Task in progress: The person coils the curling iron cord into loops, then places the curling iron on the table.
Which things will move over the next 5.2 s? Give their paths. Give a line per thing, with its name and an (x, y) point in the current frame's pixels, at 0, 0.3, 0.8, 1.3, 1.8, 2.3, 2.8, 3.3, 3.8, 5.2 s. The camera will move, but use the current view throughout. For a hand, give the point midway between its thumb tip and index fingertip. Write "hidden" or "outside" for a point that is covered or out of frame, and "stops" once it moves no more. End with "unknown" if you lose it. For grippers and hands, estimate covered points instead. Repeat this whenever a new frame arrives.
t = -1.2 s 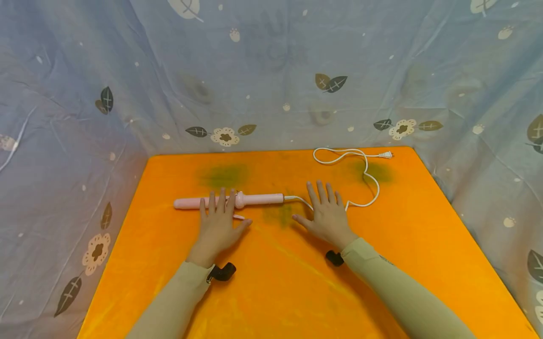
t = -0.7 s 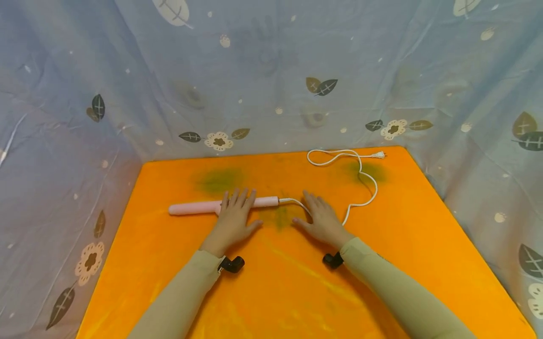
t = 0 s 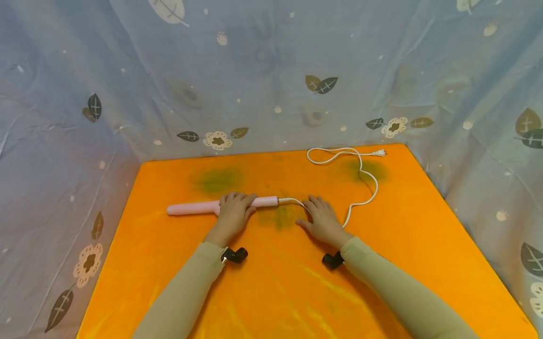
pink curling iron with white cord: (226, 205) (224, 206) (222, 202) (225, 201) (229, 213) (231, 216) (230, 208) (228, 204) (227, 212) (227, 214)
left hand: (258, 202) (254, 201) (249, 193) (254, 192) (263, 211) (261, 218) (257, 205) (257, 197) (259, 208) (254, 212)
right hand: (301, 212) (305, 215) (307, 219) (289, 222) (280, 212) (283, 204) (279, 211) (278, 224) (283, 227) (278, 207)

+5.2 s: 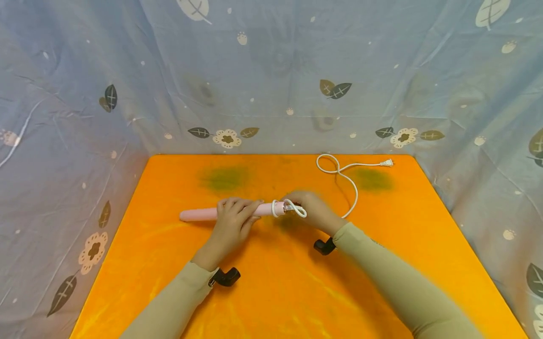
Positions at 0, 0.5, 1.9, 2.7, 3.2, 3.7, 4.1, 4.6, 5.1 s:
pink curling iron with white cord: (235, 212) (232, 209) (226, 214) (231, 224) (234, 225) (231, 223) (230, 219) (227, 212) (225, 213)
left hand: (262, 212) (260, 202) (258, 208) (264, 225) (266, 226) (263, 222) (261, 217) (257, 205) (255, 204)
right hand: (285, 209) (275, 221) (289, 232) (288, 200) (287, 201) (283, 212) (280, 224) (279, 233) (284, 236)

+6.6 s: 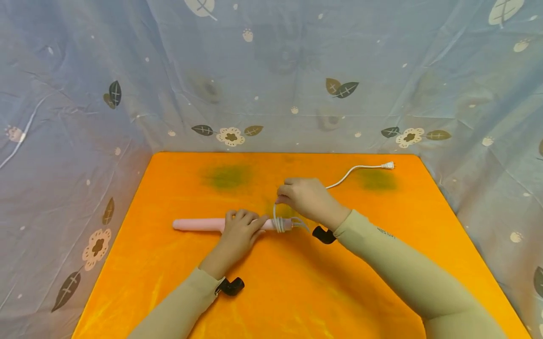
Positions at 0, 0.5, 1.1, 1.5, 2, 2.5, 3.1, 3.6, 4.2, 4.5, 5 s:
pink curling iron with white cord: (233, 225) (235, 224) (236, 222) (234, 217) (232, 209) (233, 210) (233, 212) (230, 211) (231, 214) (232, 217) (238, 222)
left hand: (268, 226) (266, 228) (266, 224) (264, 216) (262, 201) (263, 201) (262, 202) (259, 202) (259, 204) (262, 212) (266, 218)
right hand: (280, 203) (291, 205) (289, 208) (285, 222) (285, 226) (284, 227) (283, 237) (290, 233) (287, 242) (282, 220) (285, 207)

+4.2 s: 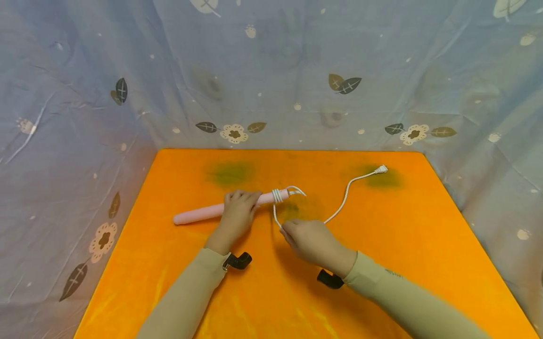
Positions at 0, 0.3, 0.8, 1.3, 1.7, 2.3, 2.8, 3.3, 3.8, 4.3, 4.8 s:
pink curling iron with white cord: (234, 208) (235, 212) (241, 217) (243, 220) (245, 220) (243, 212) (241, 207) (238, 205) (230, 206) (230, 209) (232, 218)
left hand: (262, 200) (264, 207) (269, 213) (273, 220) (272, 222) (267, 210) (265, 202) (262, 199) (257, 198) (256, 201) (262, 213)
right hand: (289, 235) (285, 214) (287, 201) (283, 192) (286, 191) (294, 208) (285, 220) (285, 226) (283, 231) (285, 226) (287, 212)

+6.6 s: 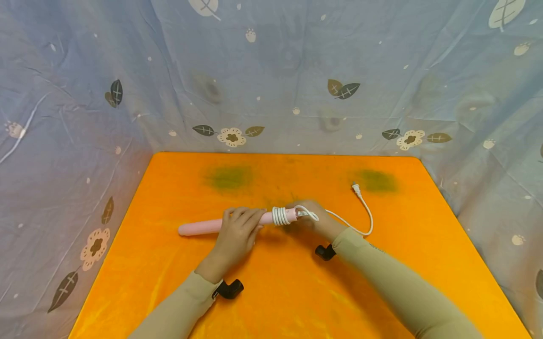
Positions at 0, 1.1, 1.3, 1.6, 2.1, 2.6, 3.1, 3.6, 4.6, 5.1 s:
pink curling iron with white cord: (241, 223) (230, 215) (228, 215) (227, 216) (229, 220) (234, 228) (238, 231) (242, 232) (240, 221) (240, 218)
left hand: (266, 220) (257, 206) (255, 206) (254, 206) (257, 212) (264, 224) (269, 229) (273, 233) (266, 218) (266, 213)
right hand: (289, 218) (280, 241) (281, 242) (283, 238) (277, 226) (277, 203) (283, 200) (283, 200) (288, 223) (285, 232)

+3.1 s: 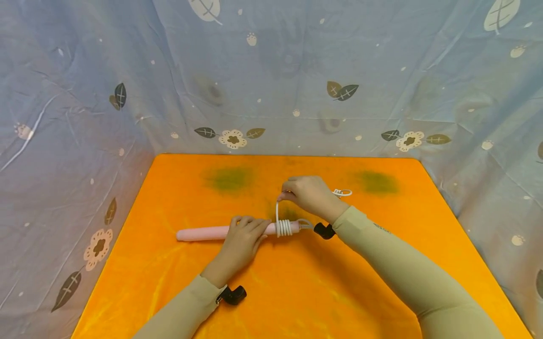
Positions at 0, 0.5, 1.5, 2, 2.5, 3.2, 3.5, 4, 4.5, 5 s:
pink curling iron with white cord: (239, 231) (243, 232) (241, 221) (241, 219) (238, 214) (236, 214) (237, 217) (238, 223) (242, 231) (242, 231)
left hand: (270, 229) (273, 233) (267, 218) (267, 213) (263, 207) (262, 205) (264, 211) (268, 218) (274, 231) (270, 234)
right hand: (284, 200) (283, 200) (289, 223) (285, 232) (289, 233) (290, 240) (285, 227) (284, 212) (289, 206) (286, 206)

